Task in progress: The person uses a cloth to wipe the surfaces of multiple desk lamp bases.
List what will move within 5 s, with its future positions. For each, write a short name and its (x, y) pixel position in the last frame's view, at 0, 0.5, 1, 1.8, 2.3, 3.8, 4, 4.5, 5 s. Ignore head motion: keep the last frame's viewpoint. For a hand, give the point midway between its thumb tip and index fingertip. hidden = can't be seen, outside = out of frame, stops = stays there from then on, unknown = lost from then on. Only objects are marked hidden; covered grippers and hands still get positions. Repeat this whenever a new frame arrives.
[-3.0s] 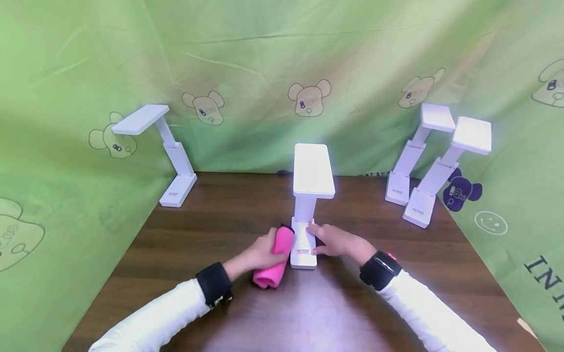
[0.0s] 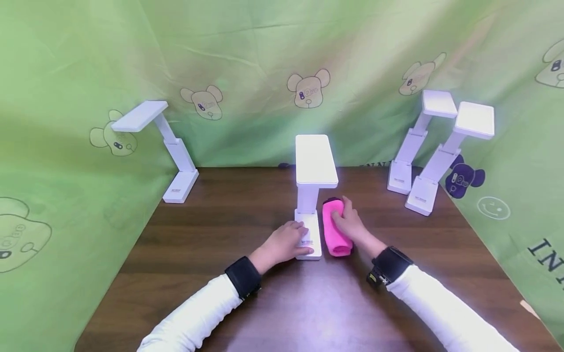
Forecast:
rolled pink cloth with black trim: (337, 228) (333, 245) (332, 238) (342, 269) (329, 229) (328, 229) (333, 253) (327, 281) (305, 265)
right hand: (340, 205) (324, 227) (327, 221) (329, 247) (325, 213) (326, 213) (325, 236) (315, 284) (283, 271)

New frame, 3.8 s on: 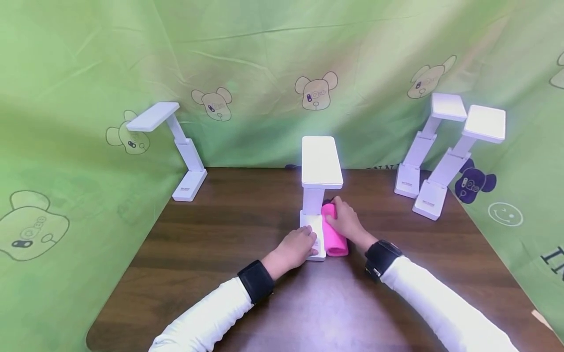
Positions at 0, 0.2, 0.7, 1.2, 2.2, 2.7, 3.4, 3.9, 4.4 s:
rolled pink cloth with black trim: (333, 231) (338, 254) (331, 282) (310, 265) (313, 263) (339, 268) (312, 264) (352, 277) (311, 264)
right hand: (331, 214) (330, 237) (319, 284) (288, 270) (286, 273) (322, 279) (287, 273) (327, 282) (290, 272)

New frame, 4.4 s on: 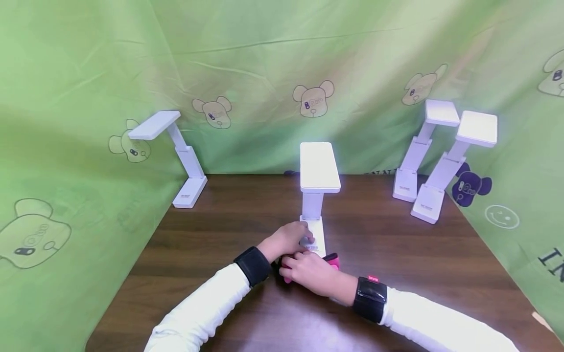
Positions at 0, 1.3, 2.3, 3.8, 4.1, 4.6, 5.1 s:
rolled pink cloth with black trim: (310, 268) (332, 272) (373, 264) (369, 268) (336, 237) (312, 238) (285, 238)
white folding desk lamp: (313, 204) (310, 205) (277, 179) hidden (198, 157) stops
left hand: (311, 252) (311, 254) (289, 230) unknown
right hand: (289, 276) (315, 282) (369, 267) (359, 261) (335, 218) (328, 212) unknown

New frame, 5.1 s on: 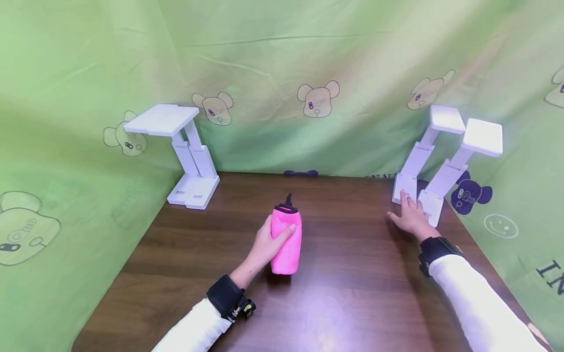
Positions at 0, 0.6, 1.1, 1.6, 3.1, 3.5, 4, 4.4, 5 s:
rolled pink cloth with black trim: (285, 241) (285, 241) (292, 241) (294, 236) (306, 227) (304, 226) (305, 225) (306, 235) (307, 228)
white folding desk lamp: (419, 157) (413, 160) (380, 175) (324, 199) (309, 204) stops
left hand: (290, 224) (289, 227) (297, 226) (299, 228) (310, 230) (311, 231) (310, 227) (312, 240) (310, 232)

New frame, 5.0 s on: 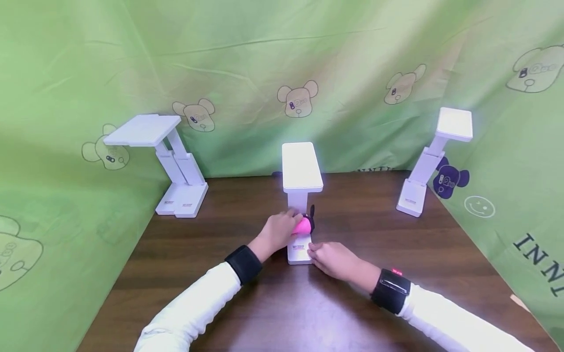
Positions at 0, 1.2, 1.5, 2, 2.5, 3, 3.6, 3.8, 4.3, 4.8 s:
rolled pink cloth with black trim: (297, 226) (291, 224) (292, 238) (299, 235) (296, 245) (293, 221) (292, 238) (292, 221) (289, 250) (292, 224)
left hand: (300, 230) (295, 229) (295, 242) (304, 240) (300, 250) (296, 226) (296, 239) (296, 225) (298, 251) (299, 224)
right hand: (312, 261) (306, 236) (308, 235) (308, 237) stops

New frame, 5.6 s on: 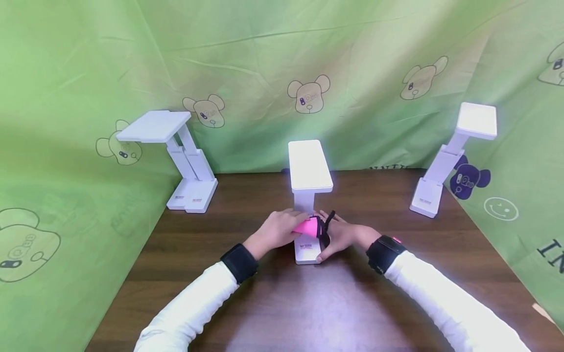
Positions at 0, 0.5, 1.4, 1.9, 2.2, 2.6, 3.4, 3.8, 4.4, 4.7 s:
rolled pink cloth with black trim: (302, 227) (303, 233) (295, 245) (304, 245) (294, 254) (275, 235) (282, 248) (269, 261) (284, 232) (280, 260)
left hand: (305, 233) (306, 236) (302, 250) (313, 252) (302, 261) (284, 229) (287, 233) (278, 244) (288, 218) (291, 243)

